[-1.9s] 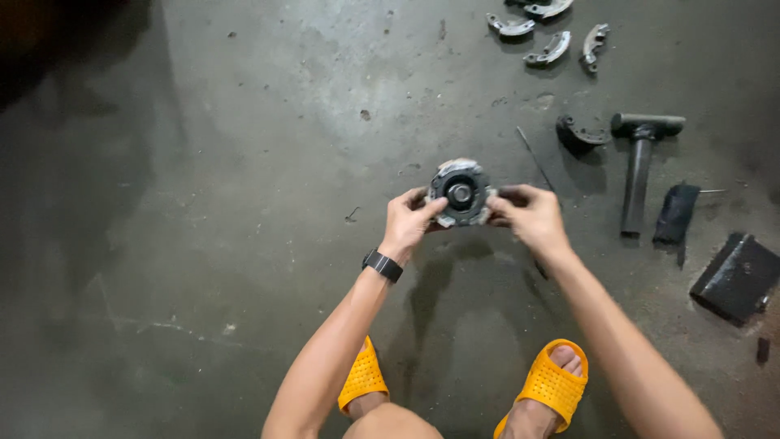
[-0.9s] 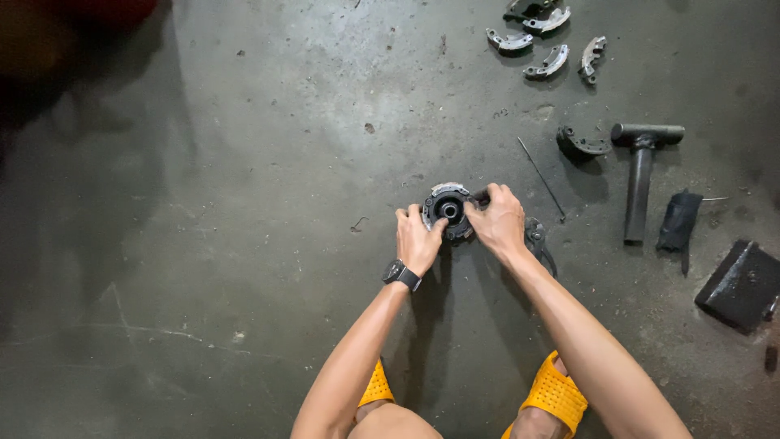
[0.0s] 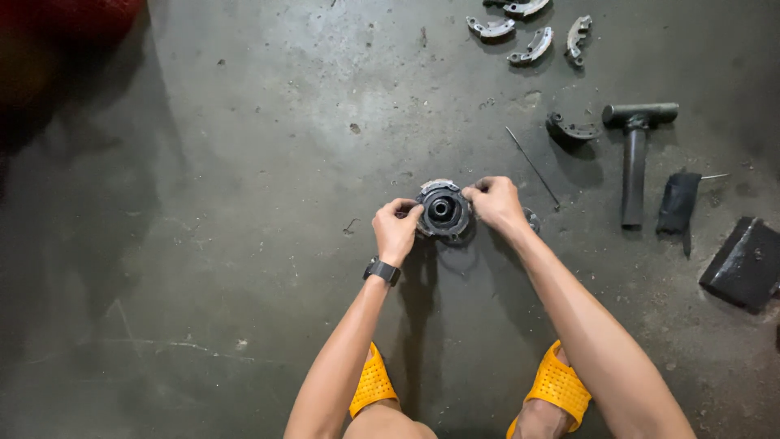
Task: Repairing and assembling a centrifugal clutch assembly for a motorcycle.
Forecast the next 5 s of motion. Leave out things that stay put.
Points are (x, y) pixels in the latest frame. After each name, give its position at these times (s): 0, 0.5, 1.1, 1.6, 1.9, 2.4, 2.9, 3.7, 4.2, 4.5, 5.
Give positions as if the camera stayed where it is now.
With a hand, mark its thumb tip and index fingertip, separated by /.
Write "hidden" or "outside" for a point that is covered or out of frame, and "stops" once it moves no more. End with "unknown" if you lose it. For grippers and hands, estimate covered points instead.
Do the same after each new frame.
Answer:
round centrifugal clutch assembly: (441, 210) (441, 210) (441, 210) (441, 210) (441, 210) (441, 210) (441, 210) (441, 210) (441, 210) (441, 210) (455, 195)
thin dark metal retaining ring plate: (444, 213) (449, 203) (479, 172) (451, 211) (443, 215) (441, 218) (441, 214) (437, 203) (437, 203) (437, 203) (455, 196)
metal pliers: (531, 223) (531, 223) (531, 223) (531, 223) (531, 223) (531, 223) (531, 223) (531, 223) (529, 241) (505, 225) (479, 252)
left hand: (418, 206)/(413, 201) (432, 233)/(427, 223) (417, 209)/(410, 203) (414, 213)/(409, 210) (419, 213)/(412, 211) (422, 219)/(412, 214) (425, 222)/(411, 214) (368, 209)/(367, 204) (392, 201)/(390, 193) (424, 214)/(410, 213) (456, 210)/(450, 214)
right hand: (467, 191)/(473, 193) (474, 195)/(474, 192) (506, 175)/(505, 172) (479, 198)/(478, 194) (466, 205)/(465, 199) (466, 201)/(482, 195) (462, 217)/(473, 208) (514, 256)/(541, 237) (544, 254)/(537, 251) (508, 247)/(499, 243) (478, 265)/(478, 264)

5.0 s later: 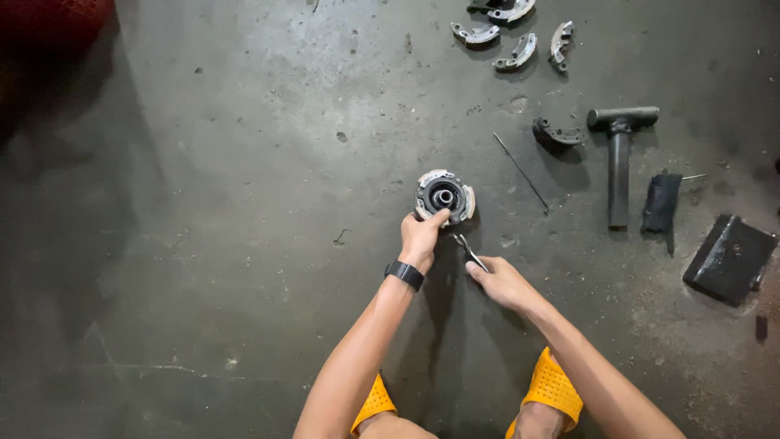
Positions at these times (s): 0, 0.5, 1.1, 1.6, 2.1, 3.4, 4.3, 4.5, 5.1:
round centrifugal clutch assembly: (445, 198) (441, 199) (442, 201) (441, 204) (438, 210) (442, 205) (429, 192) (429, 194) (433, 209)
thin dark metal retaining ring plate: (445, 199) (441, 200) (442, 202) (442, 205) (439, 211) (443, 206) (430, 191) (430, 193) (433, 210)
metal pliers: (472, 255) (472, 242) (465, 236) (464, 235) (462, 241) (463, 237) (508, 252) (512, 253) (514, 247)
left hand: (446, 210)/(440, 213) (439, 214)/(437, 210) (441, 214)/(440, 212) (382, 208)/(378, 207) (390, 200)/(384, 196) (445, 237)/(447, 223) (436, 206)/(423, 176) (436, 207)/(424, 177) (439, 239)/(441, 216)
right hand: (471, 265)/(470, 262) (468, 251)/(474, 257) (455, 247)/(469, 249) (460, 243)/(468, 248) (460, 248)/(467, 253) (460, 244)/(466, 248) (508, 261)/(514, 261) (511, 261)/(518, 266) (517, 259)/(525, 245)

